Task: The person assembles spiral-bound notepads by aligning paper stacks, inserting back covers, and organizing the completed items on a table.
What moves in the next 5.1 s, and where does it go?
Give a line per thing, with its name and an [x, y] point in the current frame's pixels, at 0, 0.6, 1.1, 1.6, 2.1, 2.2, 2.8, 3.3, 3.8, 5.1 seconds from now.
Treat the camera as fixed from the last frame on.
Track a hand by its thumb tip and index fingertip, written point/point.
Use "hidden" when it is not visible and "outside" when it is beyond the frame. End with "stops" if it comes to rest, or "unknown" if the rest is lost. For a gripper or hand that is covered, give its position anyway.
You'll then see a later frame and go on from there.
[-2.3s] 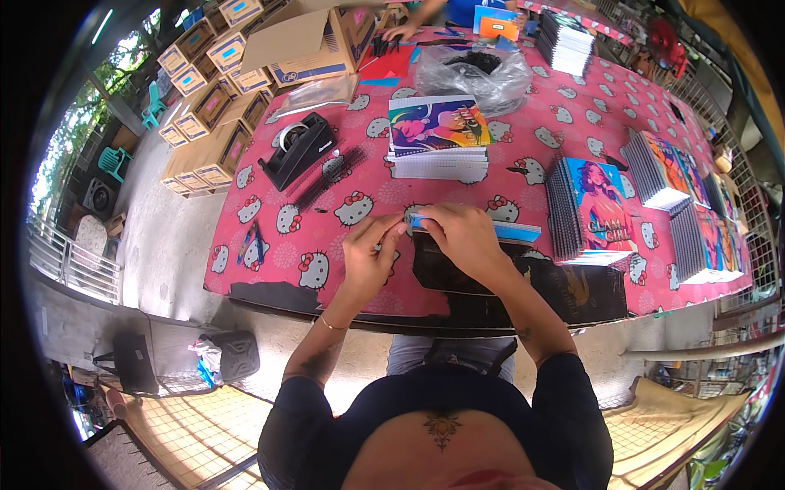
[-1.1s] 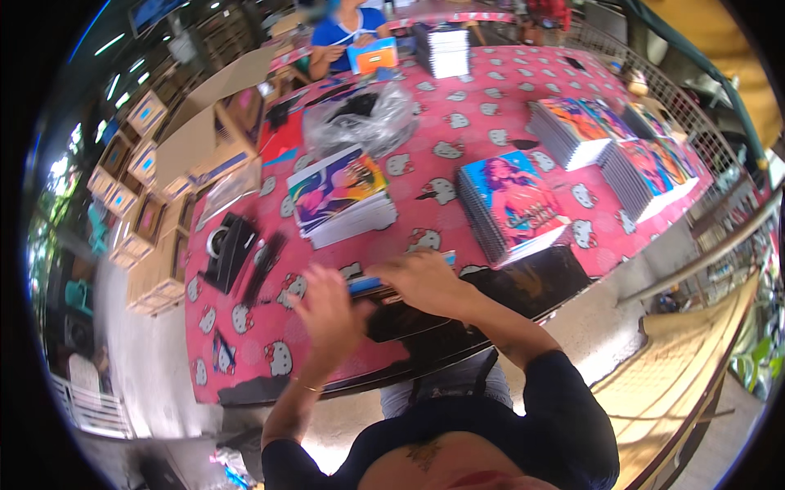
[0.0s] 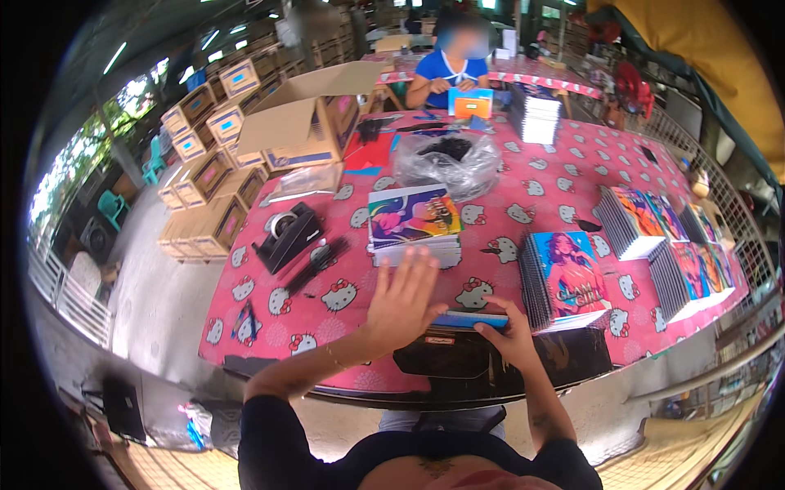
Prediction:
colorful Glam Girl notebook: [449, 318] [429, 317] [417, 316] [422, 317] [424, 316] [452, 308] [563, 264] stops
black spiral binding coil: [399, 312] [414, 310] [415, 309] [420, 313] [423, 312] hidden hidden hidden hidden hidden
left hand: [445, 331]/[441, 289] [448, 344]/[448, 302] [460, 344]/[458, 299] [458, 323]/[458, 311] [450, 324]/[452, 315] [435, 313]/[439, 299] [420, 245]/[421, 226] [406, 240]/[409, 222] [396, 233]/[402, 219] [401, 224]/[401, 216]
right hand: [477, 328]/[485, 298] [465, 333]/[459, 321] [457, 331]/[453, 320] [476, 322]/[470, 315] [464, 320]/[474, 312] [460, 332]/[474, 313] [592, 280]/[598, 266] [591, 284]/[599, 267] [514, 311]/[532, 281] [457, 339]/[462, 307]

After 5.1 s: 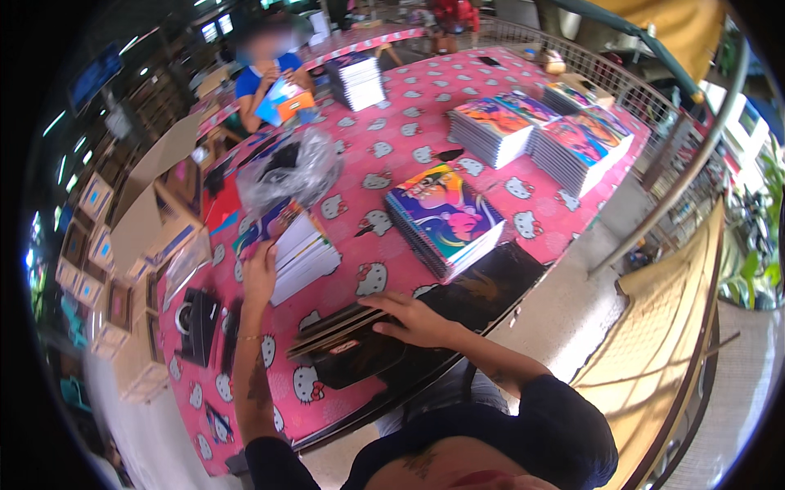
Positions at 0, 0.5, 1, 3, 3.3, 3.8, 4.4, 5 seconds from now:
right hand: [379, 329]/[363, 299] [378, 330]/[363, 298] [376, 331]/[361, 298] [541, 226]/[529, 207] [523, 229]/[511, 212] [428, 340]/[430, 325] [426, 338]/[429, 325] unknown

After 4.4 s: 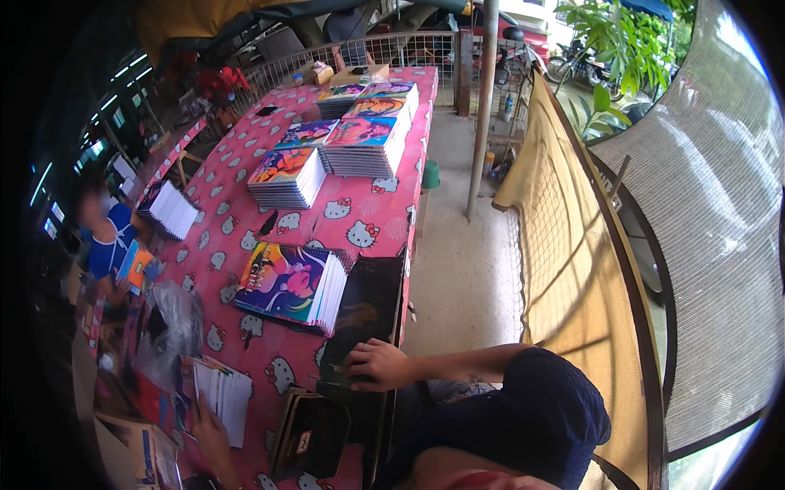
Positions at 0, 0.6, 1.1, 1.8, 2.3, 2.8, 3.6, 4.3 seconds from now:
left hand: [210, 415]/[199, 394] [203, 411]/[198, 400] [199, 406]/[195, 408] [197, 410]/[194, 411] [197, 410]/[195, 411] [198, 409]/[196, 411] [199, 410]/[197, 411] [202, 422]/[189, 397]

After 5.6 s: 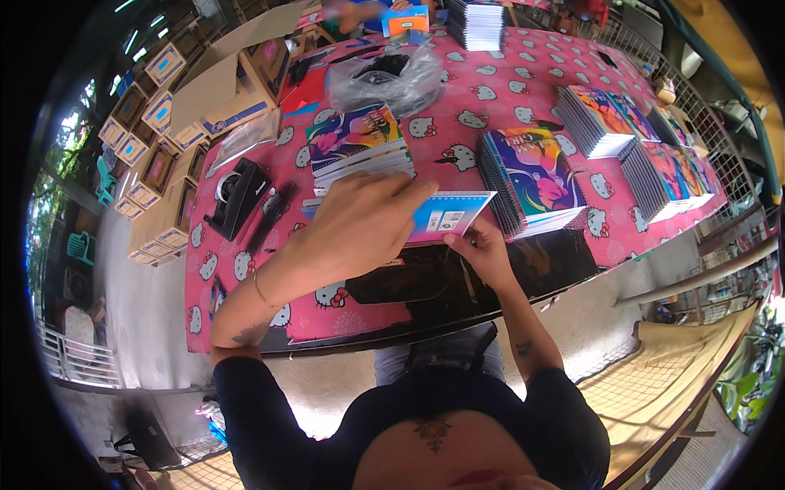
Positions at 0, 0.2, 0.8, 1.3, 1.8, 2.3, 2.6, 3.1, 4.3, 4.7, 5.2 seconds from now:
colorful Glam Girl notebook: [405, 217] [394, 230] [423, 229] [388, 231] [404, 229] [405, 230] [406, 231] [412, 232] [400, 232] [410, 238] [396, 235]
black spiral binding coil: hidden hidden hidden [261, 221] [316, 250] [314, 261] [312, 245] [327, 247] [351, 227] [371, 236] [357, 230]
left hand: [400, 217]/[429, 189] [400, 243]/[405, 201] [335, 237]/[324, 217] [277, 206]/[269, 201] [345, 248]/[342, 235] [342, 250]/[336, 235] [357, 242]/[354, 232] [400, 270]/[368, 233] [414, 251]/[398, 206] [423, 259]/[413, 210] [411, 256]/[400, 213]
right hand: [446, 238]/[445, 224] [440, 248]/[442, 217] [453, 240]/[461, 217] [419, 241]/[422, 209] [368, 233]/[367, 226] [368, 237]/[365, 228] [390, 238]/[381, 226] [392, 234]/[387, 225] [433, 239]/[425, 200] [442, 236]/[446, 211] [415, 245]/[410, 230]

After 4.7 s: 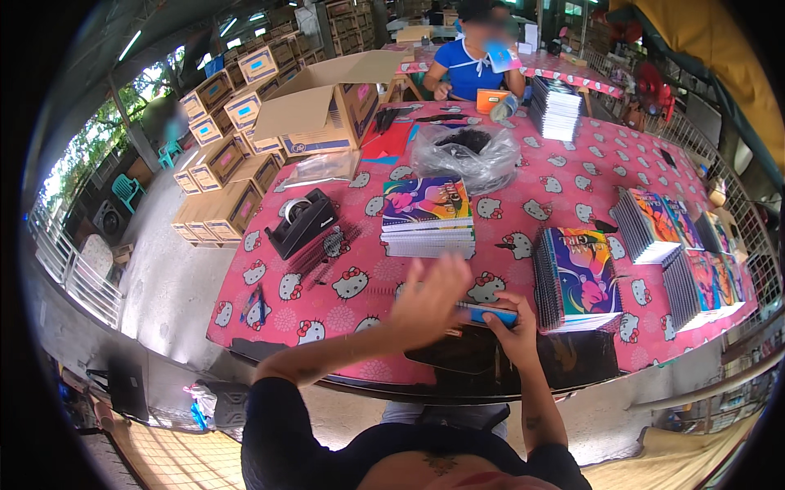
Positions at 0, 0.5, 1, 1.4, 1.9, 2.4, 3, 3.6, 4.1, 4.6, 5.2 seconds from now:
colorful Glam Girl notebook: [460, 312] [435, 303] [433, 294] [428, 296] [432, 298] [481, 271] [587, 276] stops
colorful Glam Girl notebook: [426, 200] [426, 200] [426, 200] [426, 200] [426, 200] [426, 200] [426, 200] [429, 198] [429, 198] [435, 204] [440, 179]
left hand: [463, 333]/[467, 287] [454, 328]/[455, 287] [461, 332]/[460, 285] [470, 338]/[473, 293] [472, 308]/[472, 300] [465, 257]/[476, 240] [553, 290]/[572, 287] [425, 226]/[428, 215] [426, 223]/[427, 215] [418, 205]/[428, 192] [423, 203]/[437, 187]
right hand: [487, 317]/[496, 295] [461, 318]/[459, 304] [456, 313]/[456, 304] [466, 318]/[469, 301] [485, 308]/[483, 302] [550, 300]/[568, 277] [616, 311]/[623, 294] [589, 311]/[589, 302] [506, 310]/[505, 302] [476, 220]/[485, 210] [471, 171]/[473, 170]

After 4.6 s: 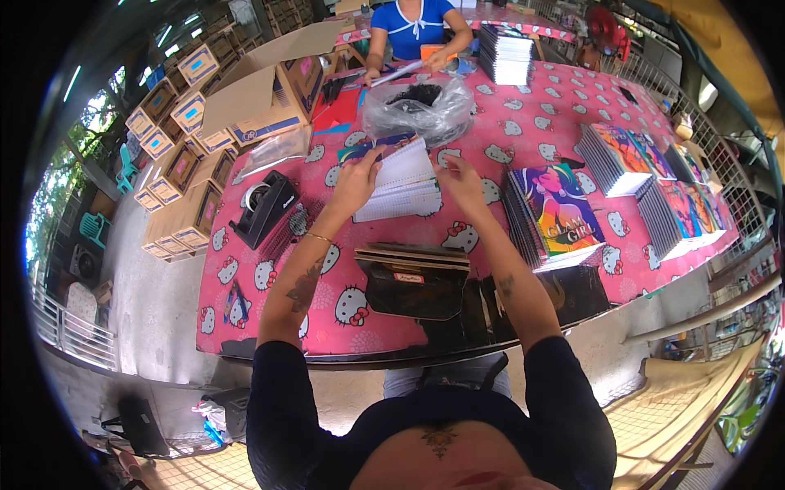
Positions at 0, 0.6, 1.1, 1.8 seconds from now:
colorful Glam Girl notebook: [390, 163] [391, 137] [453, 241] [406, 252]
left hand: [373, 167]/[382, 152] [377, 164]/[390, 145] [433, 233]/[476, 213] [312, 239]/[302, 224]
right hand: [435, 172]/[443, 161] [421, 124]/[424, 123] [473, 266]/[476, 251] [429, 263]/[436, 244]

